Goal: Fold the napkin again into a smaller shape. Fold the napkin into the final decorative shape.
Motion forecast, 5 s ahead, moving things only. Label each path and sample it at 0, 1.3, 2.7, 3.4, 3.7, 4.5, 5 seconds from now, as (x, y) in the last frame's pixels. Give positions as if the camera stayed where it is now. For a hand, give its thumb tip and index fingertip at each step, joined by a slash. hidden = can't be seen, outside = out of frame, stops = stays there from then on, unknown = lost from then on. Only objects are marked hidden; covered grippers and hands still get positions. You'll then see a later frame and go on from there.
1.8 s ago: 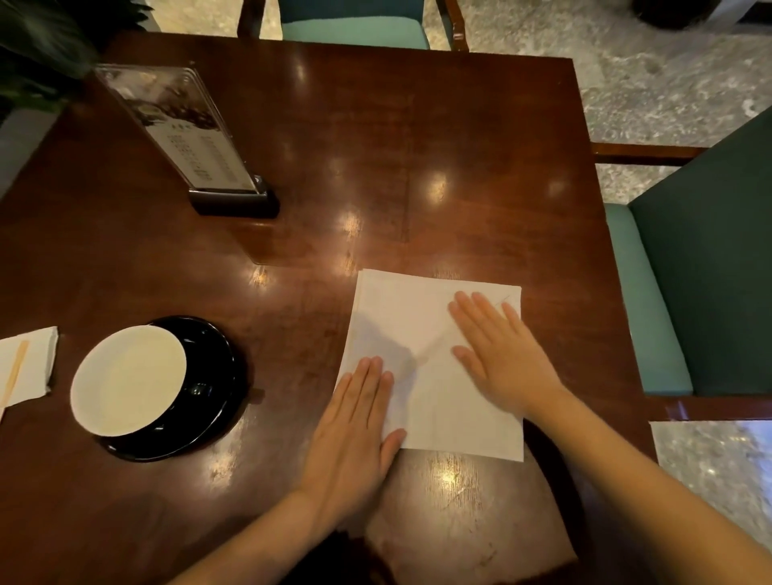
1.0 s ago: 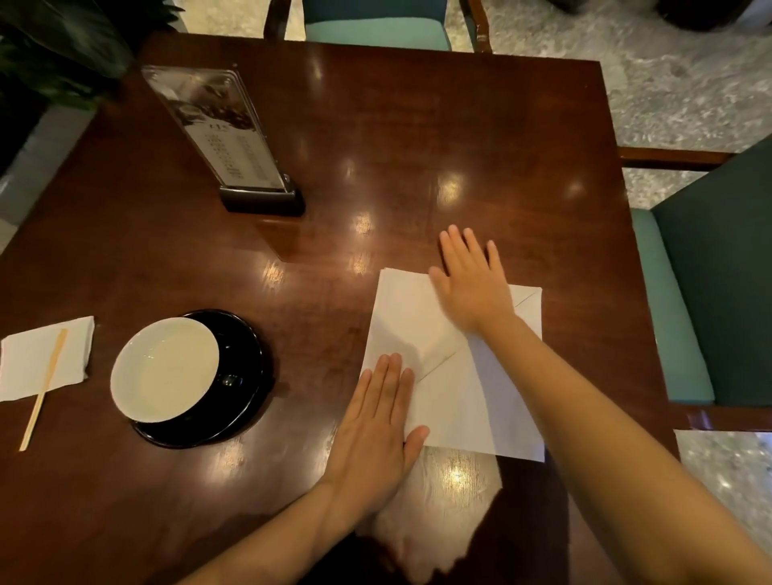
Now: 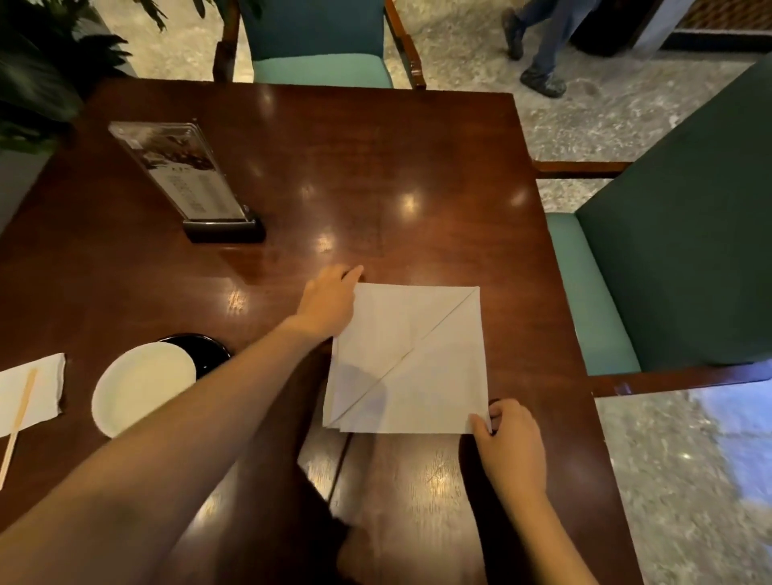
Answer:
large white folding napkin: (408, 357) (419, 324) (409, 344) stops
left hand: (346, 290)/(357, 263) (316, 279)/(327, 272) (388, 411)/(394, 389) (402, 409)/(404, 399) (407, 408)/(398, 407) (407, 420)/(410, 398) (401, 411)/(405, 403)
right hand: (476, 413)/(485, 414) (526, 330)/(526, 325) (407, 397)/(408, 397) (443, 350)/(433, 336) (432, 365)/(425, 349) (417, 352)/(414, 324) (471, 354)/(474, 319)

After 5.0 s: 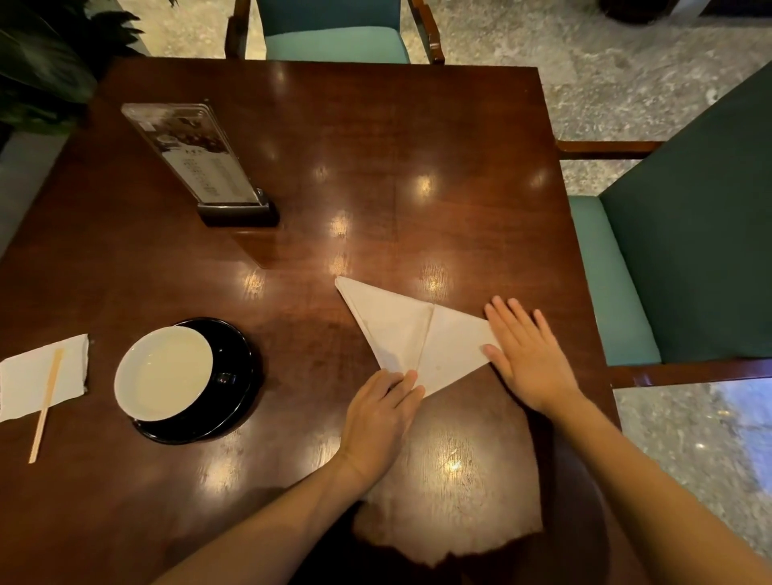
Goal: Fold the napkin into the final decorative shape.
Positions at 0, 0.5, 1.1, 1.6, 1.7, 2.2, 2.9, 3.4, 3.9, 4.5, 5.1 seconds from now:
large white folding napkin: (422, 338) (416, 343) (405, 331) (377, 304) (376, 304) (369, 311) (364, 304) (359, 312) (367, 310) (374, 339) (378, 347)
left hand: (414, 399)/(418, 390) (392, 386)/(387, 392) (397, 397)/(386, 396) (377, 377)/(376, 379) (376, 376)/(375, 377) (375, 370)/(368, 376) (352, 312)/(352, 288) (358, 283)/(366, 256) (354, 285)/(361, 261) (371, 311)/(358, 289) (381, 304)/(372, 310)
right hand: (487, 343)/(491, 307) (511, 388)/(480, 348) (473, 308)/(470, 308) (360, 245)/(353, 246) (350, 250)/(344, 251) (333, 263)/(330, 263) (428, 241)/(421, 240) (348, 309)/(376, 271) (357, 356)/(378, 318) (416, 370)/(398, 333) (383, 340)/(380, 352)

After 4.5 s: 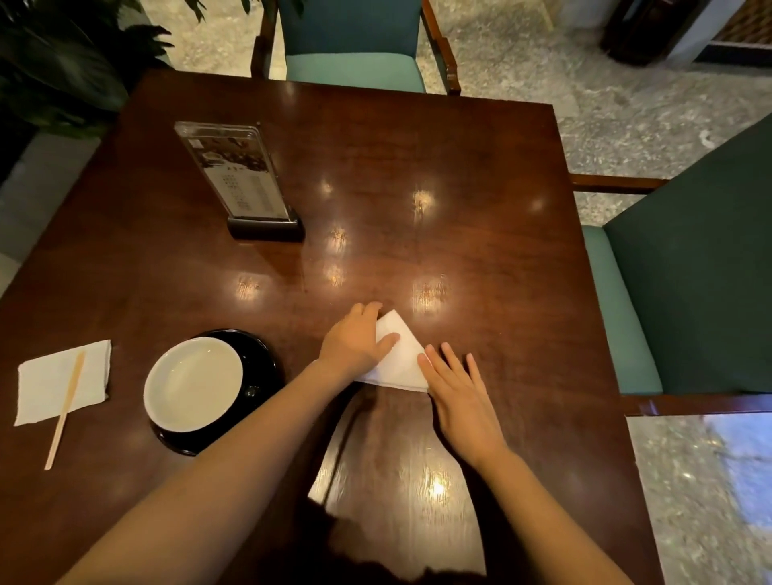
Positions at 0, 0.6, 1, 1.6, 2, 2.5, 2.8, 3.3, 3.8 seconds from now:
large white folding napkin: (394, 358) (408, 368) (428, 376) (454, 351) (366, 338) (319, 360) (317, 371) (341, 368) (339, 369)
left hand: (394, 330)/(380, 308) (412, 327)/(403, 331) (415, 388)/(412, 401) (379, 357)/(378, 370) (363, 365)/(365, 350) (325, 415)/(309, 378) (309, 434)/(303, 411) (331, 441)/(323, 433) (326, 446)/(317, 455)
right hand: (435, 390)/(420, 354) (414, 362)/(409, 374) (457, 385)/(461, 401) (498, 371)/(489, 374) (372, 432)/(361, 401) (344, 343)/(327, 345) (347, 341)/(341, 348) (396, 334)/(387, 336) (304, 321)/(325, 326)

